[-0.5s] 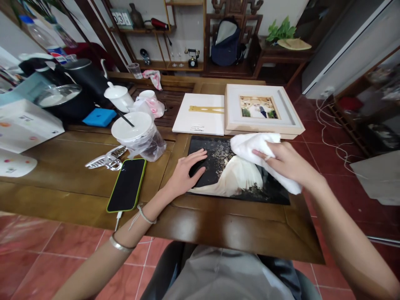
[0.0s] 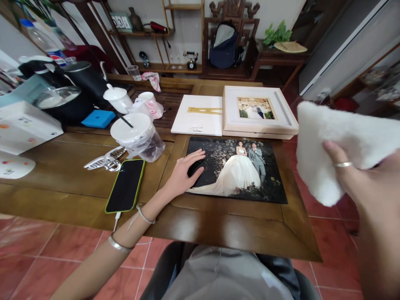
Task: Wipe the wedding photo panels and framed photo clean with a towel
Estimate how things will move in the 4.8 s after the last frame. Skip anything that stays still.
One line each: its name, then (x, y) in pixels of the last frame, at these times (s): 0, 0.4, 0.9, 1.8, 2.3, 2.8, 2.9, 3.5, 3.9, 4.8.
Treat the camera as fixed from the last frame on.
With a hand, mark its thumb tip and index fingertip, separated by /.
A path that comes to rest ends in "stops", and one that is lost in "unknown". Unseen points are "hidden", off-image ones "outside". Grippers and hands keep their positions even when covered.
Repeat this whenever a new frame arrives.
white towel: (338, 148) (263, 144) (267, 176) (262, 154) (251, 207) (258, 149) (257, 153) (250, 200) (250, 145) (256, 194)
right hand: (321, 149)/(335, 152) (271, 166)/(267, 171) (276, 207)/(262, 207) (263, 174)/(257, 173) (275, 243)/(255, 242) (258, 167)/(251, 166) (256, 171)/(248, 169) (272, 228)/(267, 228) (261, 164)/(253, 166) (276, 209)/(271, 215)

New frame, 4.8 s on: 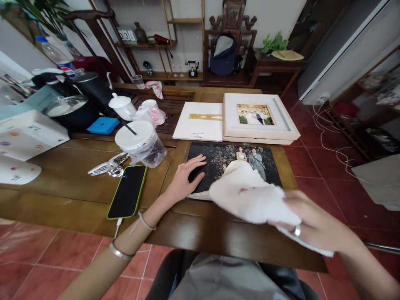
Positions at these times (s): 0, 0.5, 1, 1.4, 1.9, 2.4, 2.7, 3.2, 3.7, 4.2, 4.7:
white towel: (256, 200) (245, 155) (247, 205) (257, 156) (240, 168) (266, 201) (238, 153) (242, 183) (262, 179) (233, 160) (234, 201)
left hand: (204, 173)/(209, 164) (203, 173)/(209, 164) (203, 173)/(209, 164) (204, 173)/(208, 164) (203, 173)/(209, 163) (203, 173)/(209, 163) (203, 173)/(209, 163) (203, 173)/(209, 162) (203, 173)/(209, 163) (201, 171)/(205, 156) (201, 171)/(207, 161)
right hand: (276, 215)/(272, 222) (242, 170)/(231, 166) (260, 236)/(238, 234) (269, 168)/(260, 172) (243, 194)/(226, 191) (291, 210)/(285, 220) (244, 171)/(234, 171) (234, 209)/(222, 205) (284, 194)/(280, 204) (222, 180)/(213, 176) (262, 225)/(249, 230)

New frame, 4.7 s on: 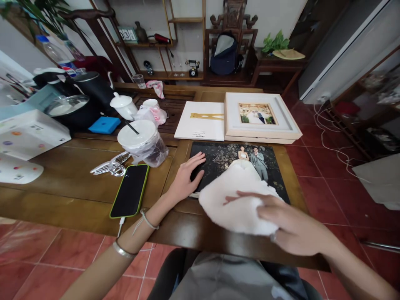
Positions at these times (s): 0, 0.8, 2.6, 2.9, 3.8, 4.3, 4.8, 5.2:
white towel: (238, 200) (227, 173) (300, 167) (277, 156) (300, 200) (275, 172) (275, 219) (265, 152)
right hand: (266, 224)/(252, 229) (218, 205)/(205, 200) (312, 176)/(309, 179) (291, 177)/(284, 179) (310, 214)/(311, 224) (280, 195)/(263, 190) (320, 248)/(296, 247) (271, 170)/(259, 168)

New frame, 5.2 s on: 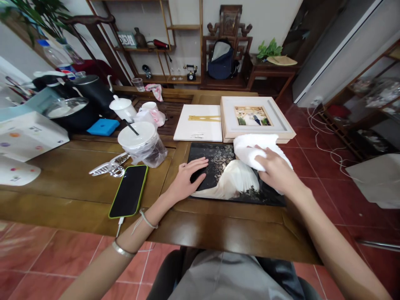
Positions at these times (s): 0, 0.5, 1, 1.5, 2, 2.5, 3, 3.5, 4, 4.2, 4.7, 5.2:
white towel: (259, 152) (261, 197) (283, 160) (259, 171) (261, 182) (246, 157) (250, 209) (243, 155) (246, 186) (244, 213) (245, 166) (229, 196)
right hand: (266, 169)/(254, 167) (283, 236)/(258, 235) (297, 174)/(299, 184) (263, 197)/(245, 196) (285, 205)/(270, 209) (245, 173)/(231, 168) (272, 242)/(246, 246) (250, 170)/(237, 167) (245, 216)/(228, 214) (270, 243)/(248, 250) (246, 184)/(231, 177) (246, 229)/(227, 230)

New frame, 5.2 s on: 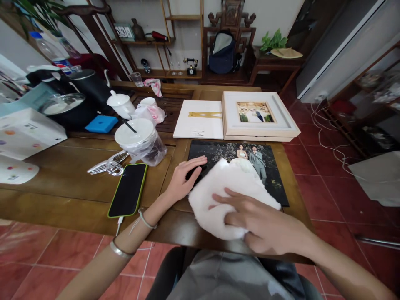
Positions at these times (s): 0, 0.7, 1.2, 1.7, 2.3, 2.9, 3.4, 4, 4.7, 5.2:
white towel: (230, 197) (216, 153) (279, 163) (273, 165) (266, 168) (265, 175) (258, 164) (253, 175) (248, 188) (246, 158)
right hand: (248, 231)/(228, 232) (223, 167)/(210, 160) (285, 171)/(282, 174) unknown

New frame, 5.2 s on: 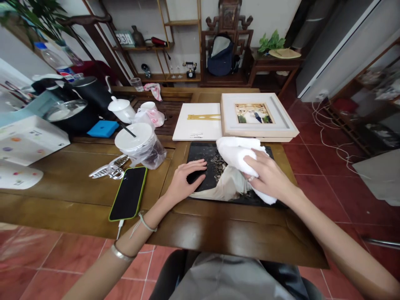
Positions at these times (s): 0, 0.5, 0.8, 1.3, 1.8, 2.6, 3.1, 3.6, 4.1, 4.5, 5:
white towel: (244, 159) (244, 166) (246, 209) (242, 157) (242, 188) (237, 156) (238, 205) (236, 157) (237, 197) (238, 161) (229, 192)
left hand: (204, 175)/(209, 170) (204, 175)/(209, 170) (204, 175)/(209, 170) (204, 175)/(209, 170) (204, 175)/(209, 170) (204, 175)/(209, 170) (204, 175)/(209, 170) (200, 171)/(204, 165) (197, 171)/(204, 163) (198, 170)/(203, 157) (196, 168)/(203, 156)
right hand: (251, 178)/(243, 176) (242, 190)/(225, 182) (256, 245)/(236, 239) (238, 169)/(231, 165) (244, 222)/(225, 214) (233, 177)/(217, 168) (252, 241)/(232, 235) (229, 169)/(216, 161) (248, 229)/(226, 224) (235, 172)/(223, 167) (235, 227)/(214, 222)

